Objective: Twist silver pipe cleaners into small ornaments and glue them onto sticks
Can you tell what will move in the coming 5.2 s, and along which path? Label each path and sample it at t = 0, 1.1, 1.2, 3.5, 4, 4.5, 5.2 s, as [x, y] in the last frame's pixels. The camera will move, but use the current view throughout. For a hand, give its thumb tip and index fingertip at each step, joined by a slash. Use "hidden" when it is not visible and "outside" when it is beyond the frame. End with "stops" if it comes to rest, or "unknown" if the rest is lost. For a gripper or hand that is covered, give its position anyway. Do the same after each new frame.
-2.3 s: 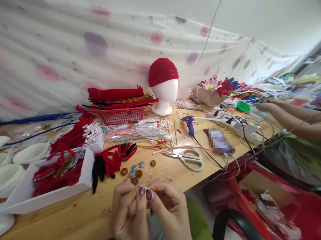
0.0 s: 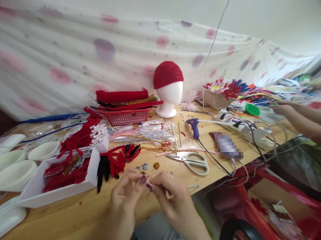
silver pipe cleaner: [148, 183] [151, 187] [151, 188] [156, 219] [167, 226] [149, 197] [150, 211]
left hand: [143, 177]/[144, 183] [146, 185]/[141, 195] [145, 186]/[142, 196] [150, 222]/[146, 235] [165, 226]/outside [145, 197]/[150, 198] [147, 207]/[145, 222]
right hand: [152, 185]/[148, 193] [156, 185]/[149, 193] [157, 184]/[151, 191] [189, 179]/[183, 182] [169, 224]/[166, 229] [151, 205]/[143, 205] [156, 205]/[155, 220]

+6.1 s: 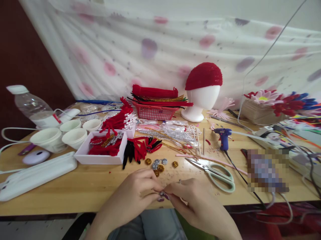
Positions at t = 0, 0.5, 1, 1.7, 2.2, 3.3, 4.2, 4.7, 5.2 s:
silver pipe cleaner: [162, 194] [159, 183] [158, 173] [165, 190] [159, 189] [161, 194] [168, 179] [166, 193] [164, 179]
left hand: [160, 191]/[164, 195] [160, 183]/[151, 191] [154, 176]/[158, 181] [161, 188]/[161, 197] [155, 187]/[155, 198] [162, 192]/[155, 200] [166, 177]/[164, 188] [163, 190]/[161, 200] [160, 179]/[162, 191]
right hand: [166, 193]/[165, 203] [166, 184]/[167, 200] [160, 177]/[155, 181] [168, 186]/[166, 200] [166, 190]/[160, 192] [165, 189]/[161, 203] [172, 181]/[168, 182] [169, 191]/[167, 200] [167, 181]/[164, 182]

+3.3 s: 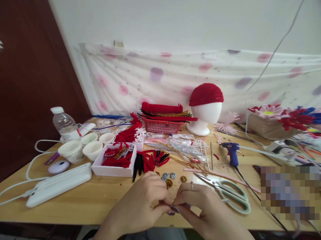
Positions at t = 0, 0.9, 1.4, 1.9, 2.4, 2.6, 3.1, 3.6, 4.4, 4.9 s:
silver pipe cleaner: [172, 207] [178, 191] [176, 207] [174, 192] [174, 206] [176, 210] [178, 196] [175, 205] [171, 192] [163, 186]
left hand: [172, 206]/[166, 213] [176, 189]/[174, 202] [173, 204]/[171, 215] [170, 191]/[172, 204] [173, 203]/[171, 212] [185, 208]/[171, 218] [180, 195]/[172, 205] [173, 205]/[168, 215] [167, 190]/[171, 197] [159, 186]/[161, 190]
right hand: [175, 201]/[172, 215] [182, 193]/[177, 195] [179, 205]/[177, 214] [177, 193]/[174, 195] [177, 201]/[175, 212] [177, 203]/[176, 212] [181, 193]/[179, 198] [175, 200]/[176, 209] [172, 194]/[170, 195] [165, 192]/[163, 192]

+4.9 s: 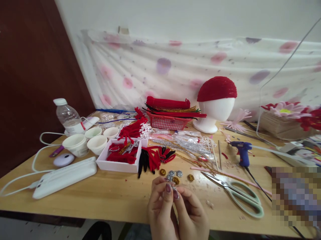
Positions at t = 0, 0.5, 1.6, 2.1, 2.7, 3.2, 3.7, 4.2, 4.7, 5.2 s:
silver pipe cleaner: [173, 186] [181, 187] [190, 193] [190, 197] [185, 187] [183, 195] [187, 195] [185, 192] [184, 202] [180, 200]
left hand: [169, 186]/[171, 190] [178, 186]/[182, 186] [189, 195]/[185, 202] [188, 192]/[188, 204] [185, 187]/[180, 199] [181, 193]/[184, 195] [187, 195]/[183, 202] [185, 190]/[181, 197] [184, 201]/[185, 203] [184, 199]/[170, 203]
right hand: [175, 192]/[171, 191] [186, 190]/[181, 193] [194, 194]/[188, 196] [196, 193]/[191, 200] [188, 189]/[184, 190] [189, 191]/[185, 199] [190, 199]/[185, 201] [188, 200]/[187, 199] [188, 205]/[186, 210] [187, 201]/[185, 210]

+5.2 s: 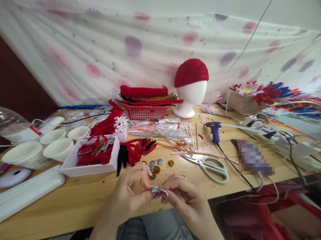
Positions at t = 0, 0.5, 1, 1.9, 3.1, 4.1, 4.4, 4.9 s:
silver pipe cleaner: [155, 190] [154, 187] [158, 183] [162, 195] [161, 182] [160, 191] [158, 187] [157, 186]
left hand: [159, 188]/[146, 196] [151, 182]/[146, 191] [153, 180]/[155, 190] [160, 184]/[159, 194] [155, 175]/[157, 187] [155, 184]/[158, 197] [152, 183]/[157, 194] [151, 184]/[156, 195]
right hand: [161, 190]/[160, 198] [157, 189]/[155, 191] [160, 187]/[157, 186] [164, 194]/[164, 202] [162, 185]/[161, 190] [163, 191]/[161, 195] [160, 189]/[159, 190] [159, 193]/[158, 193]

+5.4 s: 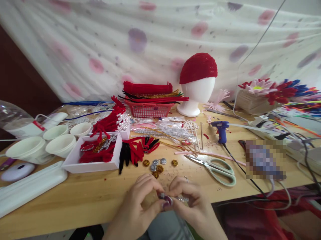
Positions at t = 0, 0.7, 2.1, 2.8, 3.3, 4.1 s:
silver pipe cleaner: [164, 196] [161, 196] [168, 201] [165, 197] [164, 190] [166, 201]
left hand: [166, 195]/[164, 197] [161, 195]/[151, 206] [166, 205]/[170, 204] [166, 194]/[159, 205] [164, 187]/[159, 193] [168, 203]/[165, 207]
right hand: [165, 196]/[167, 204] [166, 199]/[162, 200] [170, 202]/[171, 210] [167, 198]/[165, 202] [166, 196]/[163, 201] [167, 204]/[169, 214]

